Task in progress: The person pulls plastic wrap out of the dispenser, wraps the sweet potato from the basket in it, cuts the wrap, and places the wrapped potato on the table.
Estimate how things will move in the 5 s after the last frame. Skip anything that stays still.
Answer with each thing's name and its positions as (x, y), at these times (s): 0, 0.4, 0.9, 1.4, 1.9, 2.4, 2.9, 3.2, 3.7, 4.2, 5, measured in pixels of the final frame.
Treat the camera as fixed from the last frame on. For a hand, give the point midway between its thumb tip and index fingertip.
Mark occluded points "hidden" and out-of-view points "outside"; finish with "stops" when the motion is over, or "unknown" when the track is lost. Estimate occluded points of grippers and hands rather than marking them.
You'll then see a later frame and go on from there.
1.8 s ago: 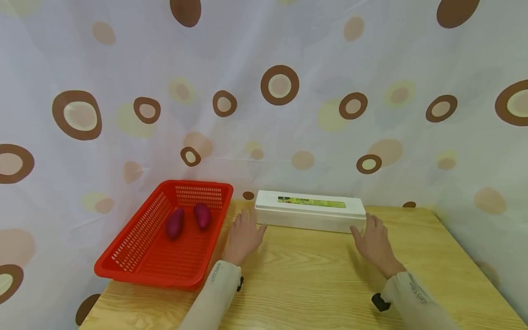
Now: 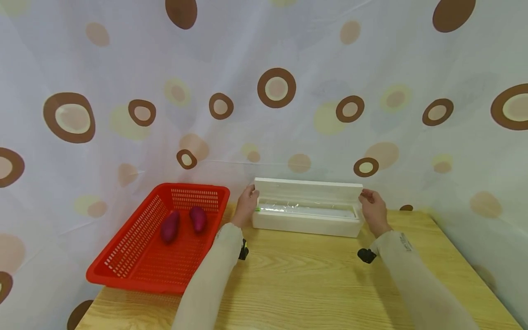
clear plastic wrap sheet: (305, 210) (305, 210) (305, 210) (305, 210) (307, 211) (308, 207) (311, 204) (311, 201) (312, 196) (313, 191) (318, 182)
left hand: (264, 186) (265, 188) (267, 193) (275, 199) (277, 202) (279, 201) (280, 195) (280, 191) (279, 181) (279, 171) (279, 156)
right hand: (364, 191) (358, 193) (351, 197) (345, 203) (345, 207) (347, 201) (353, 193) (355, 189) (360, 180) (365, 171) (377, 155)

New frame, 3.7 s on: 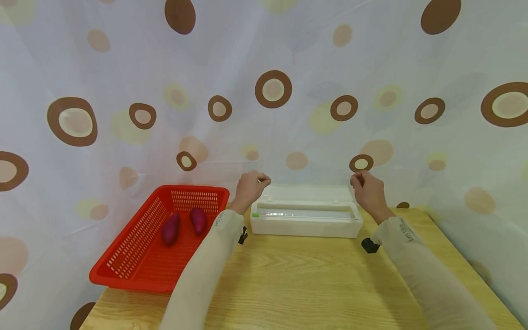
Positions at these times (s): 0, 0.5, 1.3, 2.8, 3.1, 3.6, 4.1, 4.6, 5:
clear plastic wrap sheet: (310, 194) (311, 189) (315, 180) (323, 256) (315, 275) (312, 274) stops
left hand: (277, 180) (277, 171) (277, 155) (283, 269) (280, 302) (276, 320) (273, 321) (269, 323) (272, 290)
right hand: (356, 178) (360, 169) (372, 152) (383, 246) (366, 281) (359, 318) (361, 323) (359, 314) (360, 315)

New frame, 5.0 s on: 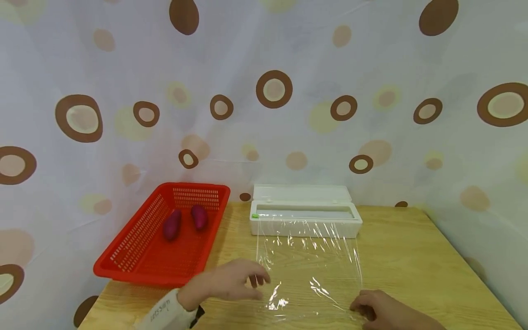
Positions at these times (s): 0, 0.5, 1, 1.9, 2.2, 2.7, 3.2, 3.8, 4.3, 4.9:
purple sweet potato: (200, 217) (200, 217) (200, 217) (200, 213) (198, 215) (195, 197) (228, 196) (300, 266) (318, 298) (318, 300)
left hand: (270, 284) (225, 198) (218, 204) (214, 213) (211, 213) (209, 193) (239, 193) (305, 265) (320, 300) (321, 304)

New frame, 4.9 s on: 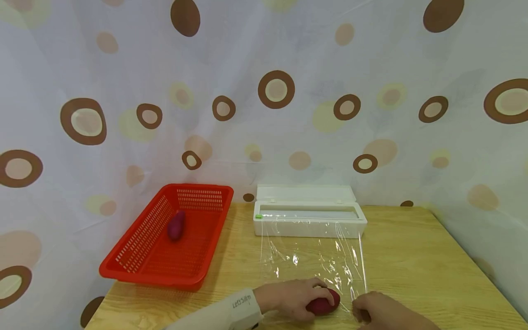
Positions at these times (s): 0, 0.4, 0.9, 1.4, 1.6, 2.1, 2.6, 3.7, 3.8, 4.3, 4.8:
purple sweet potato: (323, 302) (324, 301) (321, 297) (315, 289) (315, 286) (309, 279) (309, 276) (309, 263) (309, 262) (307, 254) (305, 246)
clear plastic wrap sheet: (314, 266) (312, 265) (310, 260) (310, 254) (310, 253) (310, 249) (311, 248) (310, 243) (310, 242) (310, 239) (309, 235)
left hand: (326, 305) (330, 305) (328, 296) (321, 284) (319, 280) (310, 271) (308, 266) (305, 264) (306, 262) (301, 253) (299, 248)
right hand: (362, 317) (356, 299) (350, 284) (331, 286) (327, 282) (322, 269) (322, 264) (319, 260) (319, 257) (318, 250) (317, 242)

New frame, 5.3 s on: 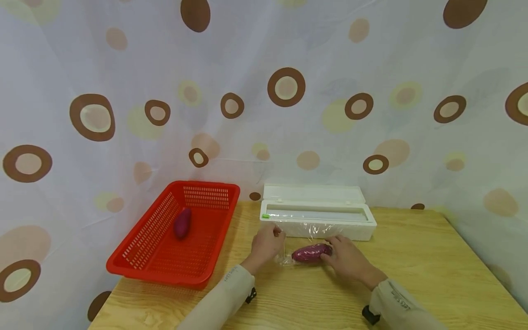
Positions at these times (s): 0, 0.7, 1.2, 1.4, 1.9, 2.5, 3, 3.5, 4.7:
clear plastic wrap sheet: (314, 241) (305, 245) (288, 249) (285, 247) (283, 244) (280, 239) (281, 235) (282, 239) (312, 244)
left hand: (289, 231) (283, 226) (280, 225) (280, 226) (280, 226) (279, 226) (279, 224) (277, 224) (278, 218)
right hand: (326, 242) (297, 217) (277, 211) (273, 211) (273, 214) (272, 213) (277, 213) (279, 215) (284, 216)

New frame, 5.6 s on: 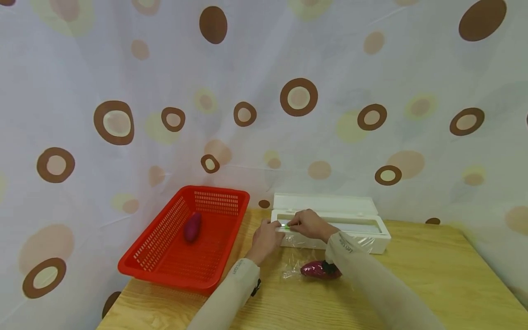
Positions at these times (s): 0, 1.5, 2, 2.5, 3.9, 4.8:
clear plastic wrap sheet: (305, 258) (305, 258) (305, 258) (305, 258) (338, 270) (333, 267)
green slide cutter: (285, 229) (382, 234) stops
left hand: (289, 226) (287, 227) (287, 227) (286, 224) (315, 261) (316, 259)
right hand: (294, 225) (384, 232) (386, 232) (388, 230) (332, 258) (330, 252)

